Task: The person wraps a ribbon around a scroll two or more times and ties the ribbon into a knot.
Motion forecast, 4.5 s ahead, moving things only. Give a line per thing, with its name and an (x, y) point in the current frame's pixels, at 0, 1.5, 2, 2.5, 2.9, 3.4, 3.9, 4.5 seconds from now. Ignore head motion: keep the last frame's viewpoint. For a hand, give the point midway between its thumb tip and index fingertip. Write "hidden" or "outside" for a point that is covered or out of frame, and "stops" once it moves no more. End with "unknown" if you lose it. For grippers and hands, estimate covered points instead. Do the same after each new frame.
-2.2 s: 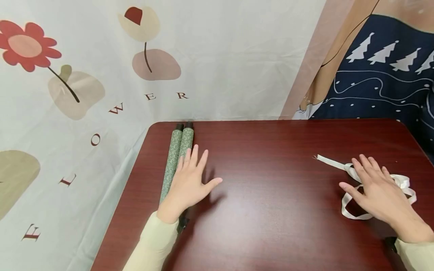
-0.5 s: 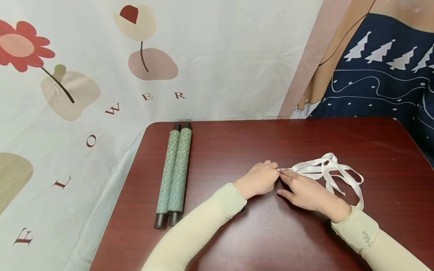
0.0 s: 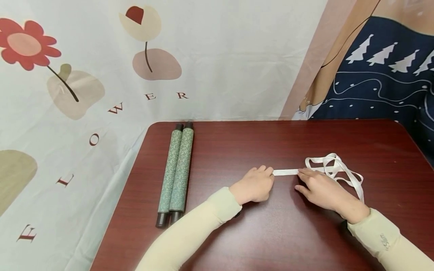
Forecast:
white ribbon: (328, 167) (327, 175) (327, 177) (325, 178) (319, 178) stops
left hand: (263, 187) (219, 183) (202, 183) (195, 183) (222, 184) (219, 184) (182, 149) (174, 160)
right hand: (292, 180) (362, 184) (379, 180) (383, 174) (338, 181) (326, 189) stops

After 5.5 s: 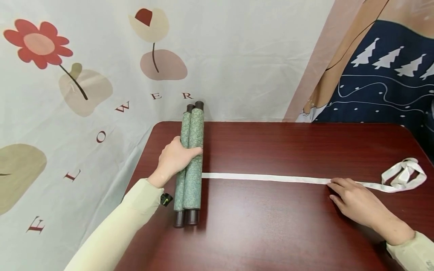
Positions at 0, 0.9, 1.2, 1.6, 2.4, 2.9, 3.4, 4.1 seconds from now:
green patterned scroll: (191, 163) (247, 173) (262, 181) (268, 186) stops
white ribbon: (320, 181) (298, 180) (289, 180) stops
left hand: (186, 147) (241, 152) (256, 161) (261, 164) (264, 166) (260, 164) (248, 165) (244, 180)
right hand: (325, 191) (296, 190) (287, 191) (282, 191) (280, 191) (281, 190) (281, 190) (291, 183)

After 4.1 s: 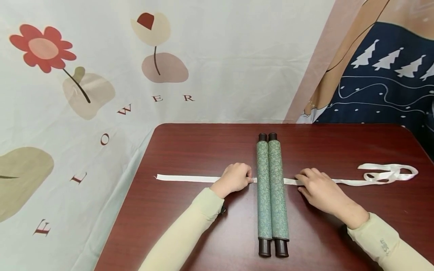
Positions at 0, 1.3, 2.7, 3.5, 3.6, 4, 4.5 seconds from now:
left hand: (246, 182) (217, 169) (208, 161) (230, 169) (229, 171) (226, 171) (231, 161)
right hand: (292, 184) (324, 185) (334, 175) (318, 177) (317, 177) (317, 171) (315, 159)

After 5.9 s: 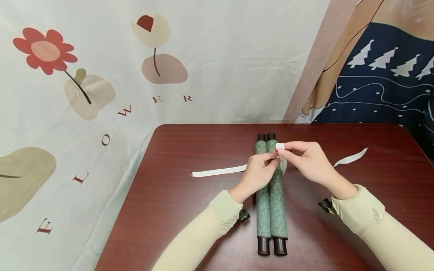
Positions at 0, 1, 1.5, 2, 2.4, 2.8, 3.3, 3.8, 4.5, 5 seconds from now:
white ribbon: (282, 160) (274, 159) (273, 159) (277, 162) (286, 162) (287, 162) (286, 167) (275, 157) (276, 155) (273, 158)
left hand: (275, 157) (281, 168) (272, 166) (266, 163) (265, 161) (266, 160) (269, 161) (274, 163) (271, 162) (268, 175)
right hand: (273, 150) (263, 149) (276, 163) (294, 169) (329, 168) (360, 168) (336, 163) (274, 166) (272, 161) (273, 159)

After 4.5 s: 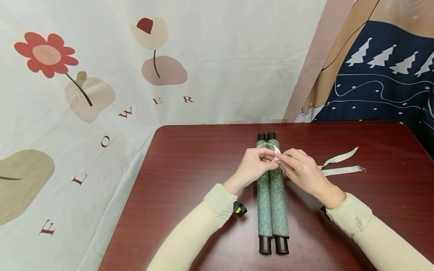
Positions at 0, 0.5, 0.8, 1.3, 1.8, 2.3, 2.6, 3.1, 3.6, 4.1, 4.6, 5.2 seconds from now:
white ribbon: (277, 154) (274, 157) (275, 157) (276, 160) (276, 161) (276, 162) (277, 162) (276, 167) (276, 169) (271, 168) (268, 172) (268, 174)
left hand: (272, 161) (268, 175) (265, 168) (271, 165) (273, 168) (269, 169) (268, 170) (263, 168) (254, 167) (230, 163) (219, 173) (203, 182)
right hand: (272, 159) (274, 158) (274, 159) (273, 160) (272, 161) (274, 162) (277, 163) (281, 168) (289, 167) (298, 168) (307, 170) (315, 171)

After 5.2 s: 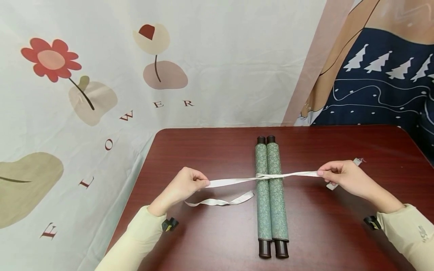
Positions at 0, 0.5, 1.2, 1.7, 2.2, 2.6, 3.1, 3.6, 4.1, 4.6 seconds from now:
left hand: (203, 185) (195, 182) (198, 178) (219, 174) (244, 180) (244, 192) (238, 183) (246, 173) (250, 166) (246, 161)
right hand: (314, 175) (318, 178) (320, 180) (317, 179) (299, 179) (288, 183) (298, 185) (303, 188) (314, 192) (334, 193)

